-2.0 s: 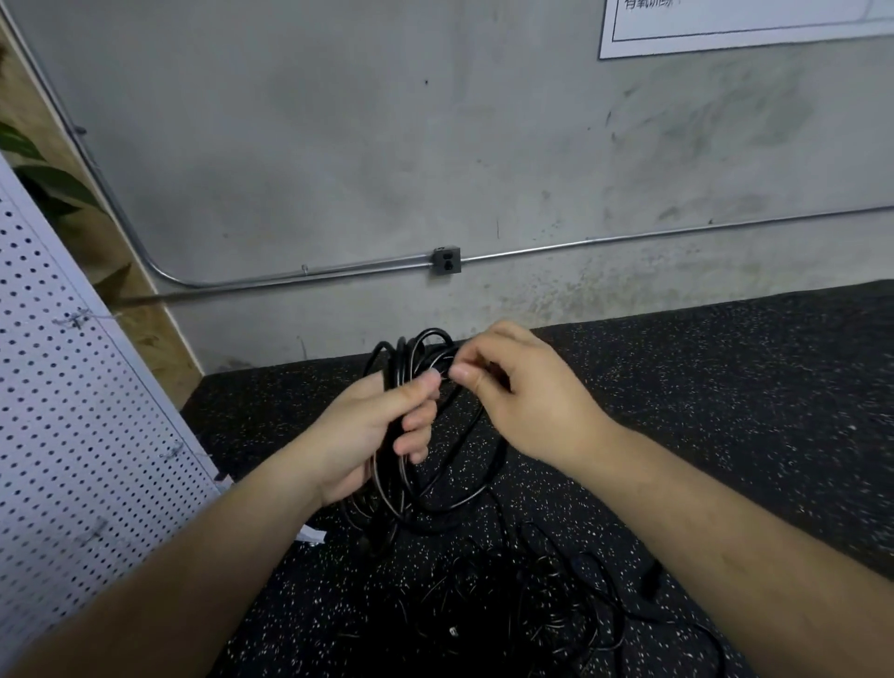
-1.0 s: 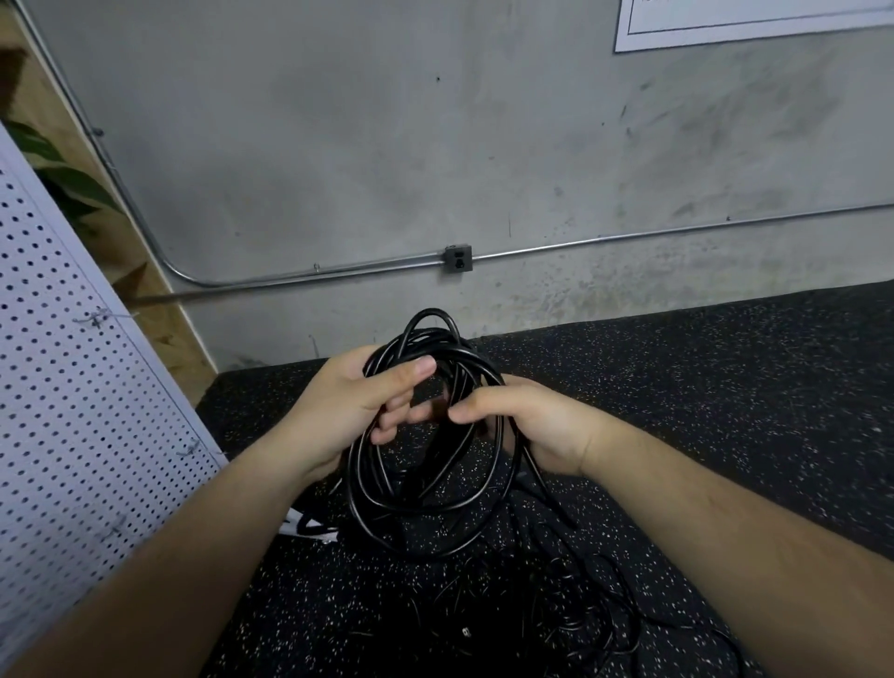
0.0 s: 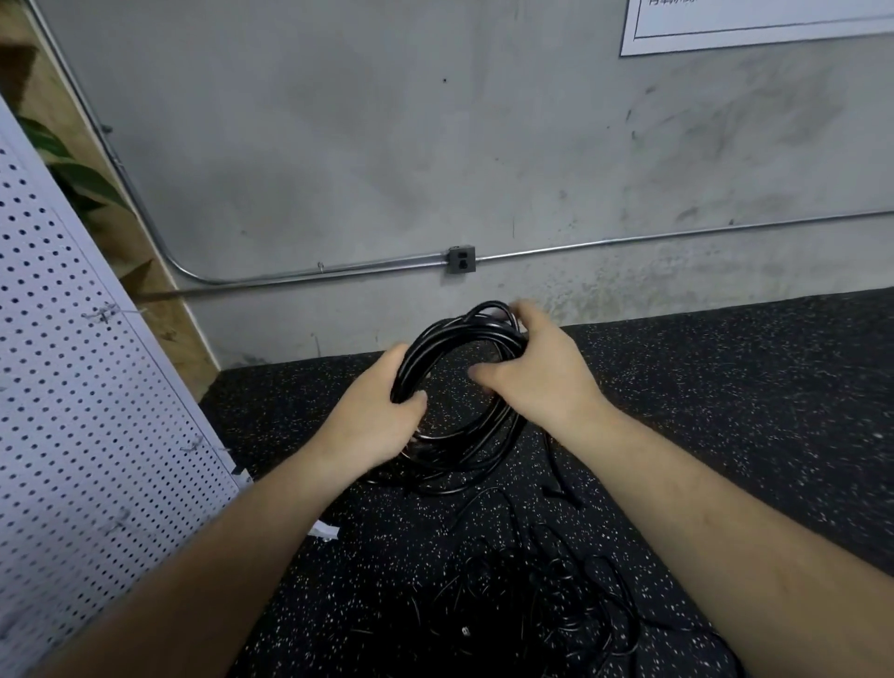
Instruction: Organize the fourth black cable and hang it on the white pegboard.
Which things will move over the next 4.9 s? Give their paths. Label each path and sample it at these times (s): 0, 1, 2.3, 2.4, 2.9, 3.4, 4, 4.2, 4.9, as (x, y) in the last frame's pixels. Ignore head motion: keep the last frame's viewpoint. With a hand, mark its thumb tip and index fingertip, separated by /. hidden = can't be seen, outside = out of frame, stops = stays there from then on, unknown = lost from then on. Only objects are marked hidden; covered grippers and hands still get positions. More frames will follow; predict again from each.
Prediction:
black power cable: (455, 396) (465, 456) (390, 358) (395, 360) (403, 363) (400, 389) (379, 489) (403, 517) (436, 480)
left hand: (427, 386)/(437, 367) (478, 424)/(474, 424) (352, 306)/(349, 325) (356, 308)/(353, 326) (365, 316)/(366, 333) (358, 325)/(395, 335) (422, 455)/(418, 463) (431, 491)/(425, 498) (426, 510)/(422, 460)
right hand: (476, 369)/(490, 326) (467, 391)/(446, 389) (470, 429)/(466, 416) (456, 422)/(476, 423) (501, 329)/(505, 382) (396, 394)/(441, 445) (414, 473)/(380, 354) (422, 477)/(414, 422) (459, 421)/(451, 415)

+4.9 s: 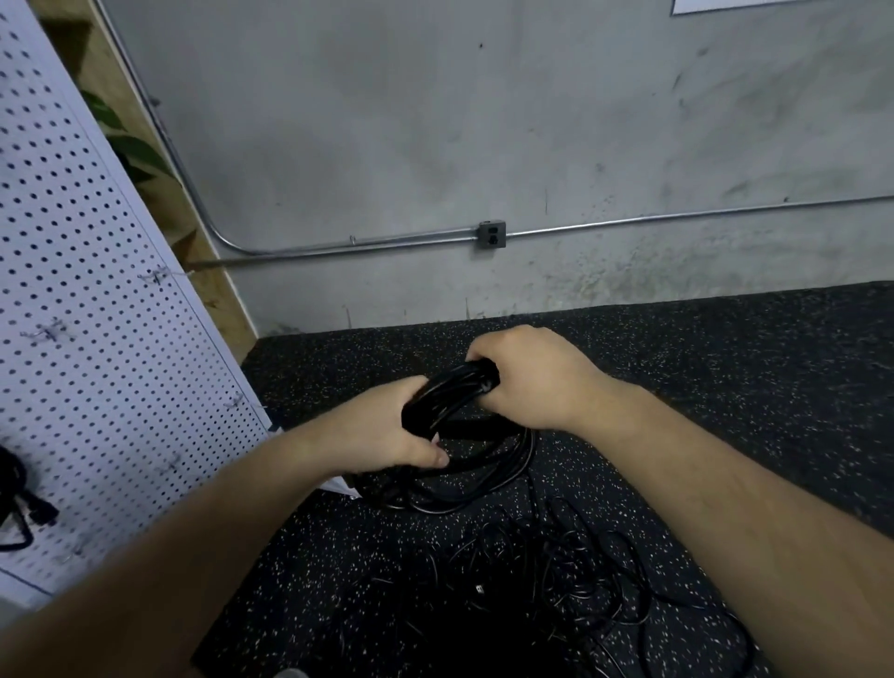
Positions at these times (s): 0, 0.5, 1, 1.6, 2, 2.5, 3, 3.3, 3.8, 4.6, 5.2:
black power cable: (454, 438) (317, 498) outside outside outside outside outside outside outside outside outside
left hand: (443, 464)/(442, 419) (354, 442)/(348, 433) (108, 405)/(98, 352) outside (51, 328)/(18, 284) (60, 361)/(35, 319) (40, 343)/(19, 305) (44, 346)/(22, 312) (58, 348)/(40, 324) (46, 340)/(37, 318) (34, 353)/(9, 328)
right hand: (478, 384)/(470, 379) (370, 437)/(340, 386) (115, 413)/(133, 392) (30, 295)/(37, 297) (74, 316)/(50, 311) (92, 326)/(73, 313) (99, 330)/(79, 300) (96, 329)/(71, 293) (107, 334)/(88, 304) (101, 341)/(86, 315) (98, 331)/(81, 298)

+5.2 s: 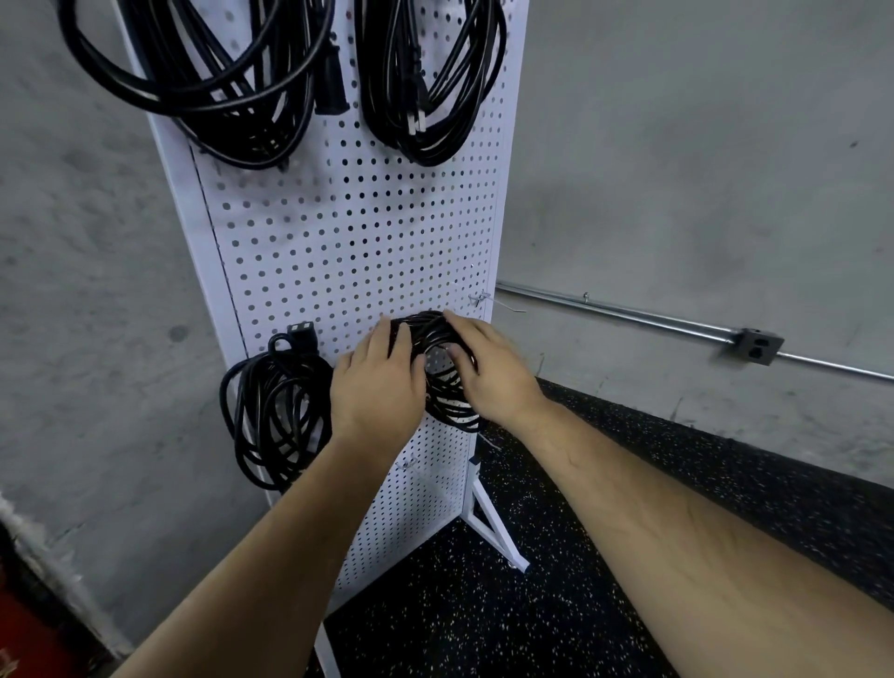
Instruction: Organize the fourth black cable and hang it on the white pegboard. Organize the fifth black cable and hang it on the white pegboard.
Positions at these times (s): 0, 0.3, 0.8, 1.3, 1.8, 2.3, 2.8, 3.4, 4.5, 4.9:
black power cable: (436, 372) (435, 385) (425, 372) (524, 430) stops
black power cable: hidden hidden hidden hidden outside outside outside outside outside (857, 614)
left hand: (415, 352)/(398, 320) (429, 350)/(412, 311) (467, 368)/(458, 322) outside/(670, 611) outside outside outside/(883, 595) outside outside outside
right hand: (453, 346)/(448, 310) (448, 350)/(444, 309) (479, 377)/(477, 330) (704, 674)/(684, 615) outside outside outside outside outside (813, 616)/(791, 593)

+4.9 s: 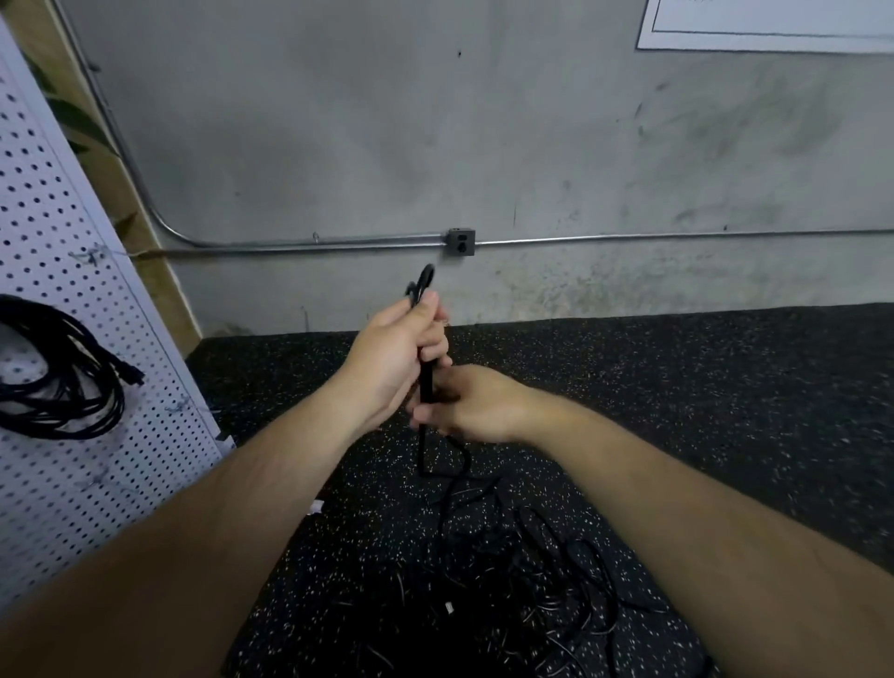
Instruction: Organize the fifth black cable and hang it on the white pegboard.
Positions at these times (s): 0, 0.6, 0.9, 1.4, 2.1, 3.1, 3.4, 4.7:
black power cable: (433, 398) (468, 342) (453, 387) (464, 336) (467, 391) (439, 408) (436, 395) (469, 380)
left hand: (434, 296)/(449, 317) (454, 342)/(471, 352) (449, 297)/(460, 310) (461, 334)/(468, 366) (449, 310)/(492, 344) (427, 301)/(445, 327) (415, 303)/(443, 330) (341, 298)/(365, 317)
right hand: (415, 415)/(412, 408) (461, 342)/(438, 319) (448, 356)/(442, 362) (486, 346)/(467, 314) (452, 303)/(443, 316) (441, 347)/(438, 372) (450, 333)/(447, 359) (571, 260)/(573, 284)

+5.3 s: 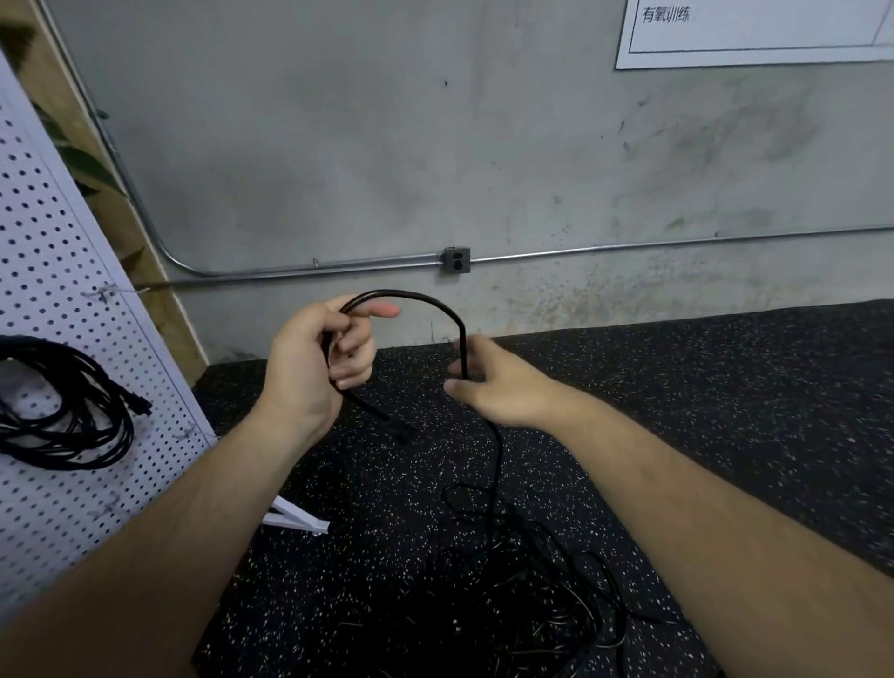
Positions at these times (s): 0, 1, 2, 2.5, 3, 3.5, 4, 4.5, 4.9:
black power cable: (433, 363) (423, 354) (393, 359) (398, 352) (408, 368) (380, 374) (344, 349) (353, 339) (347, 389)
left hand: (352, 321)/(398, 312) (307, 279)/(352, 276) (393, 310)/(388, 348) (344, 308)/(369, 354) (410, 312)/(412, 357) (379, 324)/(395, 363) (270, 245)/(265, 305) (287, 272)/(301, 306) (377, 316)/(395, 353)
right hand: (443, 385)/(449, 352) (451, 372)/(450, 363) (410, 372)/(442, 375) (491, 344)/(477, 358) (454, 299)/(470, 318) (434, 317)/(433, 325) (451, 418)/(452, 442) (463, 407)/(455, 411) (391, 430)/(365, 409)

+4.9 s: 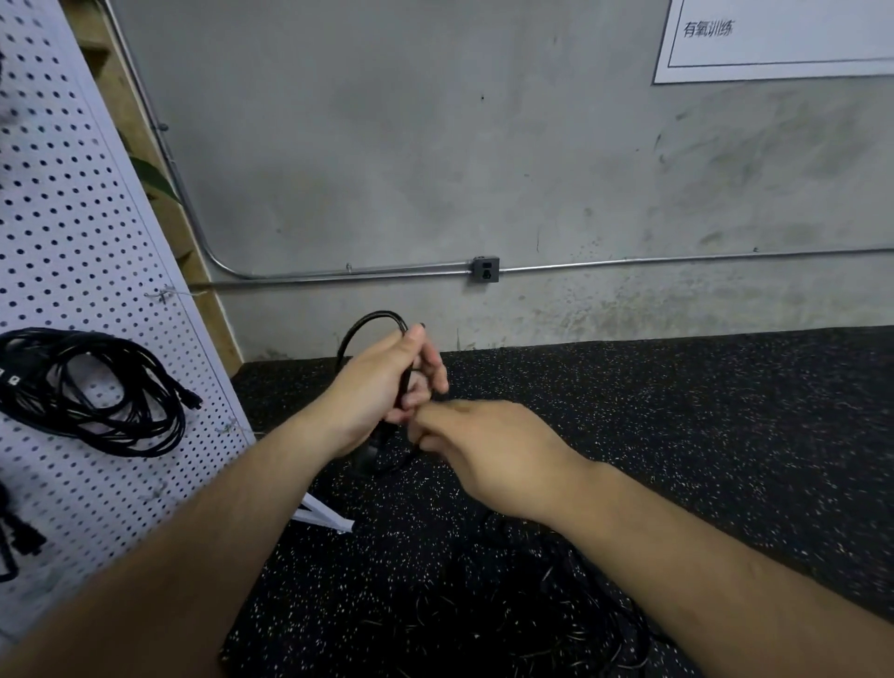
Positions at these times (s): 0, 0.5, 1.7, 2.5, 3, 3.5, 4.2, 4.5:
black power cable: (388, 394) (423, 399) (435, 400) (343, 347) (439, 407) (394, 382) (369, 348) (336, 330)
left hand: (418, 326)/(434, 362) (452, 353)/(433, 397) (402, 304)/(399, 344) (276, 268)/(302, 292) (451, 348)/(463, 378) (362, 295)/(365, 326) (307, 260)/(319, 285) (248, 240)/(275, 265)
right hand: (428, 436)/(404, 414) (454, 414)/(461, 343) (459, 352)/(445, 374) (473, 463)/(473, 469) (430, 400)/(460, 366) (483, 402)/(483, 417) (410, 431)/(405, 439) (399, 561)/(405, 582)

